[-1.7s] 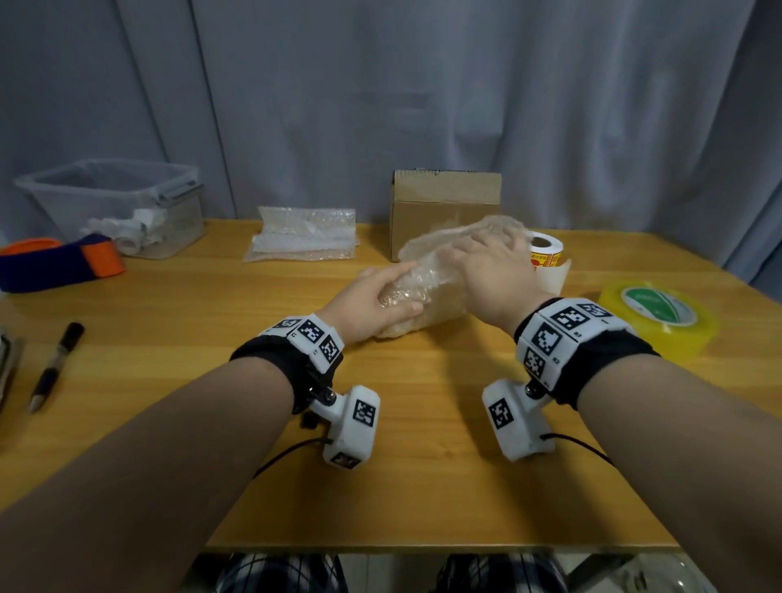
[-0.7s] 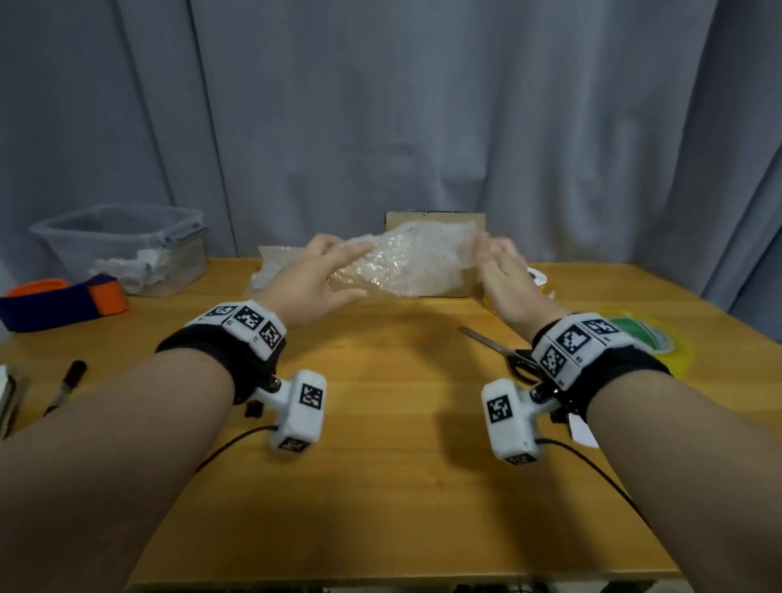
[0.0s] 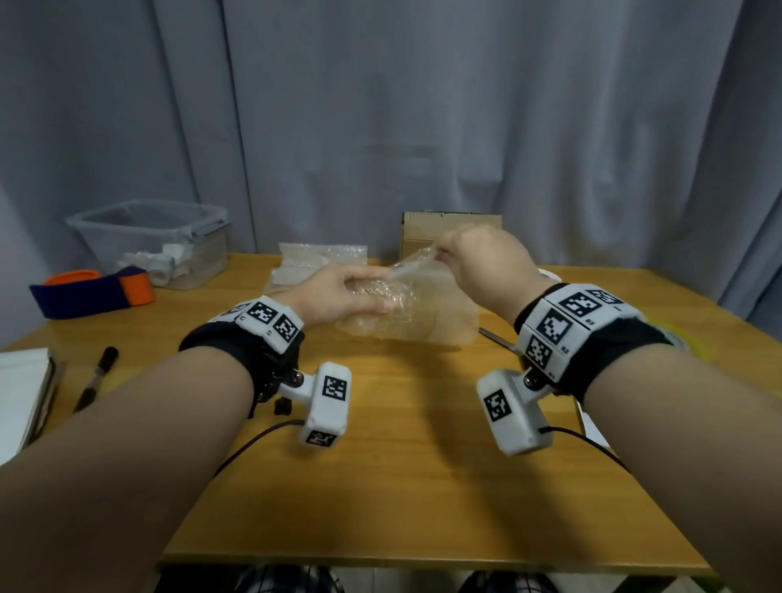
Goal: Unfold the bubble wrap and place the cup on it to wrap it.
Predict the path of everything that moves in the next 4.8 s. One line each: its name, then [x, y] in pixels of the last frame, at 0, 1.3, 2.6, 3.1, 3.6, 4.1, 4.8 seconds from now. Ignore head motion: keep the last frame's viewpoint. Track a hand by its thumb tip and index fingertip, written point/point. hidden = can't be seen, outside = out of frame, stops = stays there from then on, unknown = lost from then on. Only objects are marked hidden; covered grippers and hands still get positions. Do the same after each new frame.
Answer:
bubble-wrapped cup: [409, 301] [412, 335] [414, 327] [415, 328] [416, 321] [409, 320] [453, 326]
left hand: [395, 305]/[397, 272] [402, 312]/[402, 296] [407, 324]/[413, 308] [421, 305]/[412, 303] [410, 320]/[414, 283] [408, 328]/[416, 280] [437, 340]/[457, 287]
right hand: [446, 247]/[437, 252] [412, 329]/[407, 306] [425, 316]/[415, 284] [424, 308]/[416, 279] [431, 309]/[419, 279] [425, 328]/[417, 284] [470, 331]/[462, 289]

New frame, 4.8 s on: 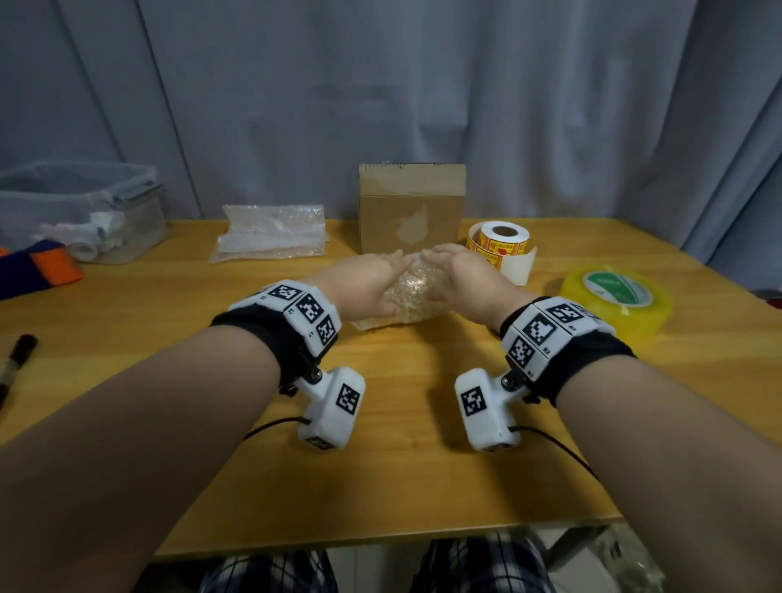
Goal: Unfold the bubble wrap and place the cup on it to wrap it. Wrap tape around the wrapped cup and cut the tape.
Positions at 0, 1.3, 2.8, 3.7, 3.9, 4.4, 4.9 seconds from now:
bubble-wrapped cup: [414, 289] [426, 279] [384, 280] [376, 289] [371, 294] [388, 266] [381, 276]
yellowish packing tape roll: [616, 301] [613, 294] [490, 240] [446, 260] [441, 274] [437, 320] [426, 337]
left hand: [397, 305]/[418, 246] [429, 295]/[419, 257] [383, 268]/[384, 246] [379, 263]/[375, 271] [369, 253]/[368, 265] [381, 279]/[376, 287] [374, 277]/[374, 285]
right hand: [433, 293]/[424, 247] [573, 283]/[583, 304] [543, 237]/[516, 246] [516, 237]/[484, 240] [451, 241]/[476, 252] [452, 321]/[492, 291] [377, 304]/[397, 281]

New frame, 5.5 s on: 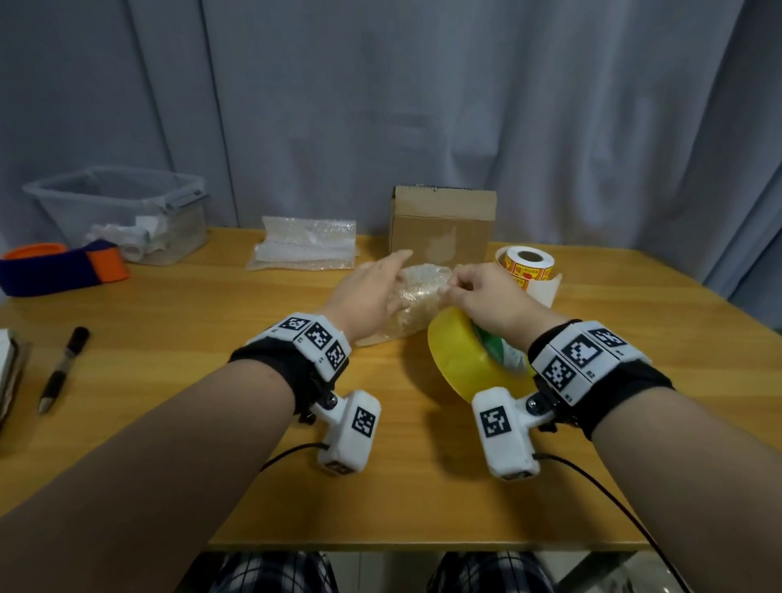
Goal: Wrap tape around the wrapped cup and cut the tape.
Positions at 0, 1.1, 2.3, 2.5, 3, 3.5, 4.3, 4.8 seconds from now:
bubble-wrapped cup: [415, 298] [400, 308] [431, 297] [430, 296] [429, 294] [415, 297] [424, 287] [413, 293]
yellowish packing tape roll: [483, 355] [451, 341] [494, 342] [494, 340] [489, 337] [470, 329] [468, 343] [460, 344]
left hand: [410, 298]/[411, 252] [432, 257]/[427, 278] [427, 261]/[419, 268] [427, 264]/[415, 262] [429, 271]/[428, 268] [431, 271]/[419, 253] [436, 274]/[424, 255] [418, 245]/[406, 290]
right hand: [442, 285]/[448, 303] [426, 276]/[432, 284] [465, 277]/[462, 283] [461, 276]/[455, 275] [459, 273]/[460, 272] [444, 276]/[444, 284] stops

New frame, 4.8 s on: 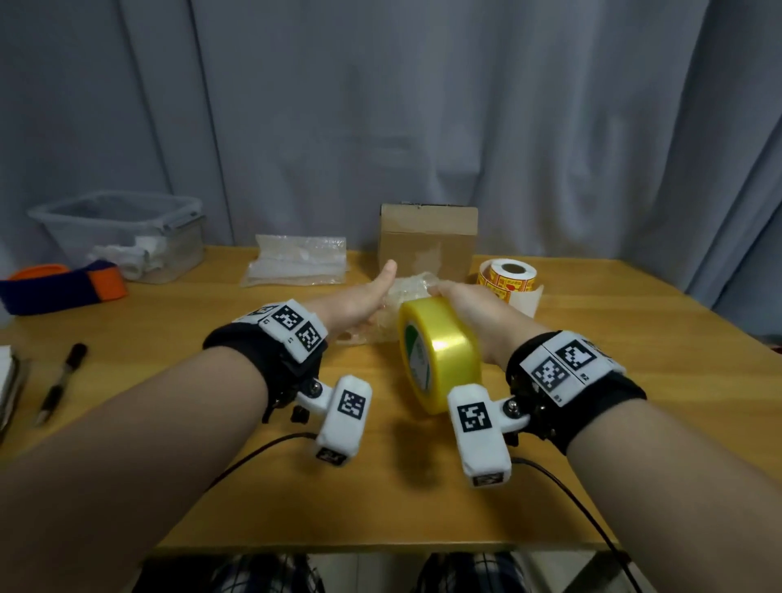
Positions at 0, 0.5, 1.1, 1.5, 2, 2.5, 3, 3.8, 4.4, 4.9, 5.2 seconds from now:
bubble-wrapped cup: [396, 306] [447, 318] [428, 314] [419, 308] [430, 291] stops
yellowish packing tape roll: [439, 353] [399, 352] [359, 330] [350, 325] [374, 312] [372, 314] [365, 314] [361, 317] [344, 320] [339, 324] [332, 327]
black-handled scissors: hidden hidden hidden hidden hidden [509, 349] [519, 287] [438, 261] [438, 259] [446, 306] [437, 340]
left hand: [396, 261]/[389, 303] [415, 293]/[413, 303] [403, 308]/[397, 287] [386, 305]/[391, 285] [410, 285]/[405, 268] [400, 276]/[397, 265] [389, 291]/[384, 266] [397, 294]/[396, 278] [387, 280]/[371, 287] [384, 292]/[365, 292] [378, 284]/[363, 286]
right hand: [423, 285]/[424, 302] [408, 276]/[397, 276] [396, 289]/[396, 281] [397, 290]/[398, 278] [420, 269]/[419, 264] [514, 354]/[517, 346] [520, 307]/[515, 281] [424, 277]/[439, 267] [409, 274]/[443, 266] [422, 290]/[433, 334] [417, 324]/[432, 370]

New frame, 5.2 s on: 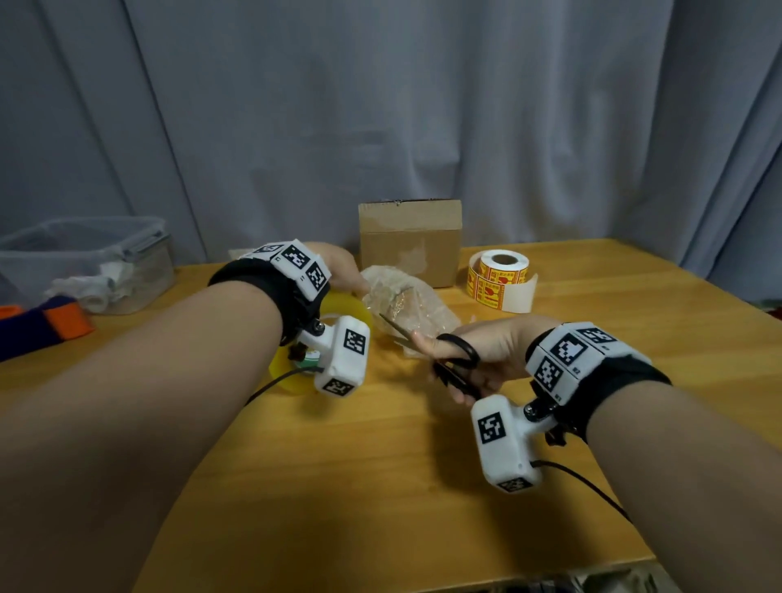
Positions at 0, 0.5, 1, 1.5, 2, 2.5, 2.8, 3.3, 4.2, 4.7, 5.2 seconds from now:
bubble-wrapped cup: [409, 307] [409, 307] [409, 307] [409, 307] [409, 307] [409, 307] [392, 296] [406, 318] stops
yellowish packing tape roll: [318, 345] [316, 345] [320, 345] [307, 345] [329, 344] [318, 347] [315, 342] [333, 337] [337, 352] [349, 362] [285, 371]
black-handled scissors: [433, 352] [410, 332] [419, 328] [439, 323] [466, 329] [464, 350] stops
left hand: [363, 293]/[347, 297] [370, 309]/[347, 303] [362, 304]/[347, 295] [357, 303]/[352, 308] [384, 312]/[371, 310] [368, 301]/[365, 307] [356, 285]/[353, 289] [356, 266]/[349, 271] [365, 276]/[363, 289] [391, 312]/[363, 276] [328, 351]/[316, 299]
right hand: [408, 337]/[430, 383] [387, 312]/[402, 354] [392, 328]/[412, 354] [418, 349]/[440, 329] [465, 355]/[474, 323] [407, 261]/[410, 247] [398, 301]/[397, 266] [352, 288]/[364, 293] [367, 282]/[367, 271] [374, 274]/[381, 279] [451, 289]/[455, 304]

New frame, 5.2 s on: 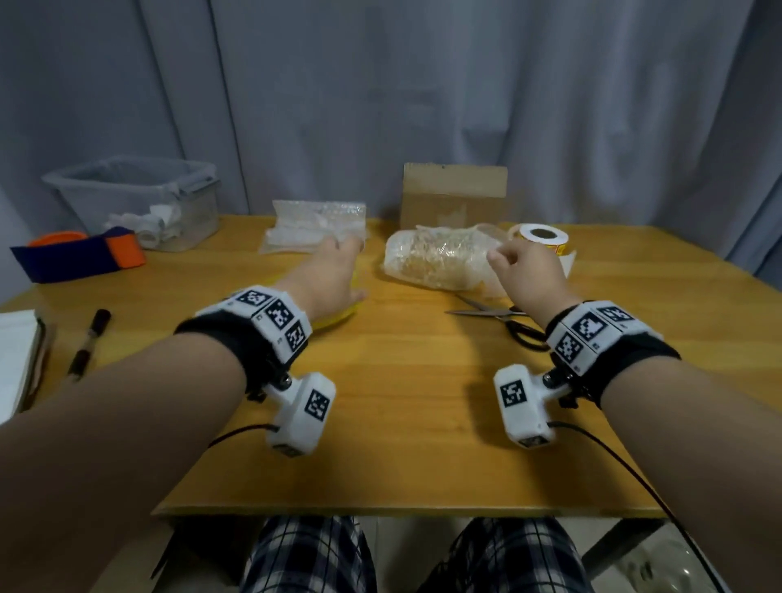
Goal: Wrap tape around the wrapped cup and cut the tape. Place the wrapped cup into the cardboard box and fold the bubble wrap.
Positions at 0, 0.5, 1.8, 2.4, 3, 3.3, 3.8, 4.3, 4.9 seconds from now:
bubble-wrapped cup: [440, 258] [458, 251] [450, 198] [436, 203] [467, 161] [502, 153] [500, 117] [469, 160] [460, 164]
small cardboard box: [453, 204] [453, 204] [453, 204] [453, 204] [453, 204] [448, 202] [432, 224] [417, 237] [409, 236]
left hand: [369, 295]/[360, 246] [433, 281]/[442, 200] [444, 253]/[435, 170] [464, 246]/[433, 210] [465, 127]/[451, 121] [425, 189]/[421, 157] [424, 206]/[415, 204] [417, 201]/[398, 215] [358, 215]/[377, 195]
right hand: [492, 248]/[494, 265] [447, 234]/[487, 221] [452, 168]/[463, 148] [443, 175]/[429, 207] [470, 148]/[501, 133] [523, 138]/[552, 134] [512, 115]/[559, 86] [479, 172]/[508, 128] [467, 169]/[493, 132]

